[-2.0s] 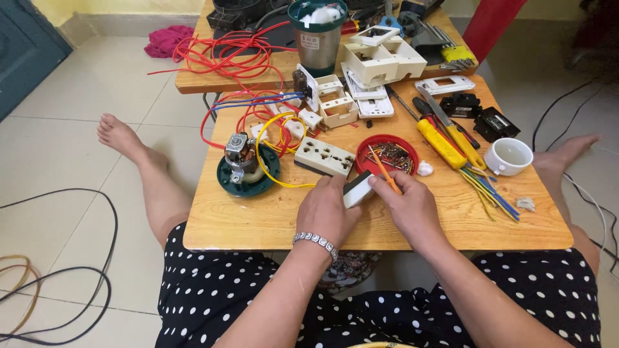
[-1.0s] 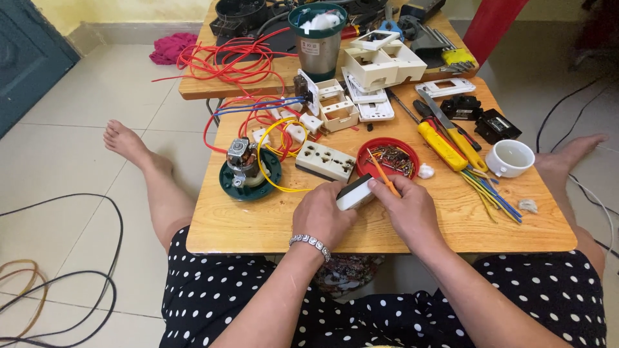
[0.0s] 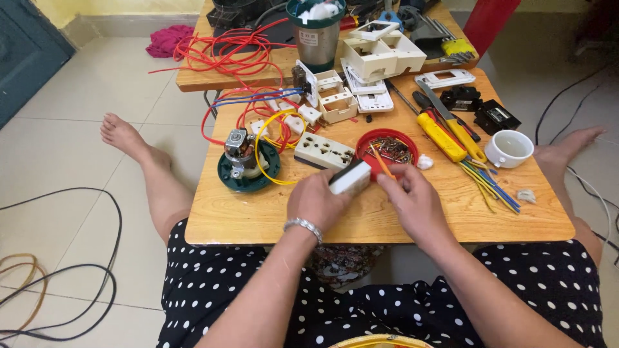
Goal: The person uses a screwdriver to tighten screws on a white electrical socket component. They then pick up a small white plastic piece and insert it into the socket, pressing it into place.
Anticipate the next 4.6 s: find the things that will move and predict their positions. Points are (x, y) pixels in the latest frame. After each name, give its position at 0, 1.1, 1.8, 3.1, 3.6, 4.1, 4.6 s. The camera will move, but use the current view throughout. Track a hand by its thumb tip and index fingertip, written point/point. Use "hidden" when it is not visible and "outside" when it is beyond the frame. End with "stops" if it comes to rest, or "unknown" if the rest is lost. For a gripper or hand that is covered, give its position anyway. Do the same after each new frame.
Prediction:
orange screwdriver: (387, 171) (384, 209) (387, 216) (385, 211) (386, 212) (387, 216) (391, 223)
right hand: (381, 178)/(383, 174) (388, 217)/(383, 207) (387, 213)/(376, 221) (386, 215)/(384, 216) (386, 217)/(385, 210) (381, 221)/(383, 209) (387, 210)/(372, 215)

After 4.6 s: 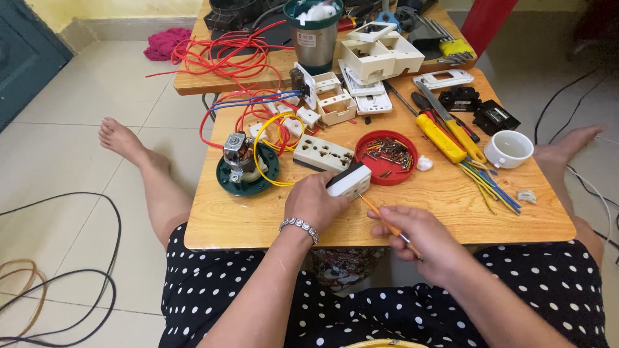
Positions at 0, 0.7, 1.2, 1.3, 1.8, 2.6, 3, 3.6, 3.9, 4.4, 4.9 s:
orange screwdriver: (390, 225) (381, 216) (378, 215) (391, 227) (384, 223) (388, 227) (377, 212) (372, 211) (371, 212) (384, 232) (375, 214)
right hand: (385, 212)/(371, 217) (378, 219)/(372, 218) (381, 212)/(372, 219) (384, 212)/(368, 218) (378, 216)/(370, 219) (372, 214)/(369, 224) (374, 214)/(378, 223) (370, 214)/(363, 225) (369, 213)/(363, 226) (371, 209)/(359, 223) (374, 219)/(369, 213)

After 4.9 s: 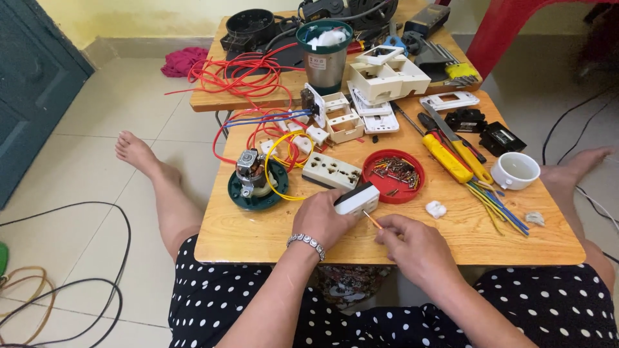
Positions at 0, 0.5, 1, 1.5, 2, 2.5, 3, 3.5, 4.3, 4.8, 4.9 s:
white and black electrical socket block: (357, 200) (359, 201) (359, 200) (372, 205) (378, 208) (380, 198) (354, 188) (364, 184) (363, 182) stops
orange screwdriver: (384, 231) (392, 249) (384, 230) (412, 211) (416, 235) (419, 227) (404, 212) (380, 223) (379, 221) (388, 217) (387, 218)
left hand: (352, 222)/(346, 197) (353, 224)/(346, 200) (356, 223)/(348, 199) (375, 222)/(362, 201) (370, 183)/(360, 190) (378, 218)/(357, 197) (354, 211)/(336, 190) (366, 206)/(350, 184) (363, 205)/(350, 184) (366, 203)/(349, 191) (366, 203)/(350, 194)
right hand: (383, 237)/(379, 230) (384, 233)/(379, 230) (386, 235)/(379, 229) (390, 212)/(398, 204) (397, 201)/(392, 202) (403, 194)/(399, 196) (400, 226)/(398, 201) (377, 232)/(374, 208) (380, 231)/(374, 208) (389, 226)/(382, 209) (388, 226)/(382, 209)

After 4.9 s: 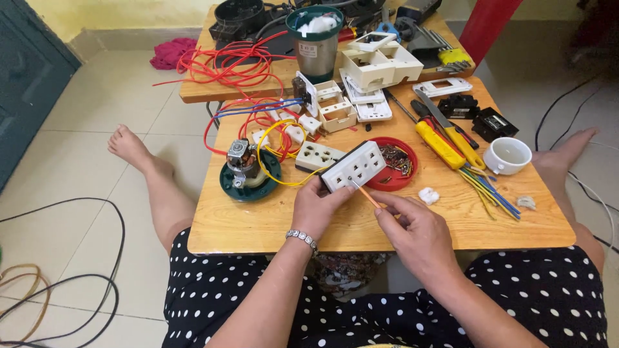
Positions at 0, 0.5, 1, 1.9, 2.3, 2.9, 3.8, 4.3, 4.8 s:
orange screwdriver: (378, 206) (377, 204) (378, 203) (378, 207) (377, 209) (379, 208) (384, 220) (379, 211) (377, 208)
right hand: (379, 215)/(373, 197) (378, 214)/(371, 197) (379, 212)/(374, 196) (380, 216)/(372, 198) (383, 216)/(374, 203) (380, 216)/(380, 214) (378, 211)/(373, 212) (379, 216)/(376, 211) (379, 214)/(372, 202)

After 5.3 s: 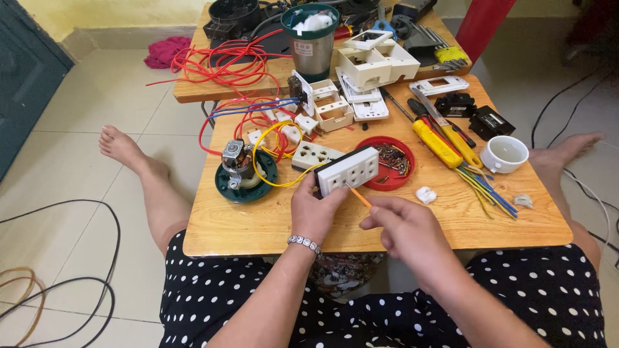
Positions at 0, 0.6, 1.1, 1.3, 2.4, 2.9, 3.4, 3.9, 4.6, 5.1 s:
orange screwdriver: (372, 209) (377, 218) (384, 220) (373, 212) (370, 203) (374, 214) (379, 214) (376, 213) (380, 219) (380, 221)

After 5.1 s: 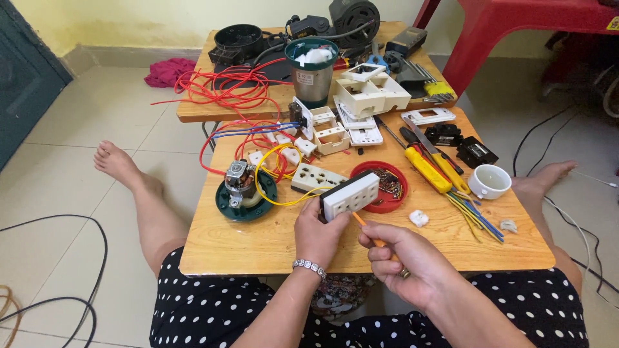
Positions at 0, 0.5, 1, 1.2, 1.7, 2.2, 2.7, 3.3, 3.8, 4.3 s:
orange screwdriver: (378, 242) (371, 232) (370, 231) (379, 239) (379, 242) (369, 224) (374, 226) (377, 240) stops
right hand: (371, 230)/(367, 232) (372, 233)/(361, 233) (369, 237)/(367, 233) (374, 225)/(364, 229) (373, 225)/(366, 228) (370, 234)/(365, 222) (370, 236)/(360, 216) (379, 232)/(369, 229) (379, 231)/(363, 229) (377, 232)/(371, 240)

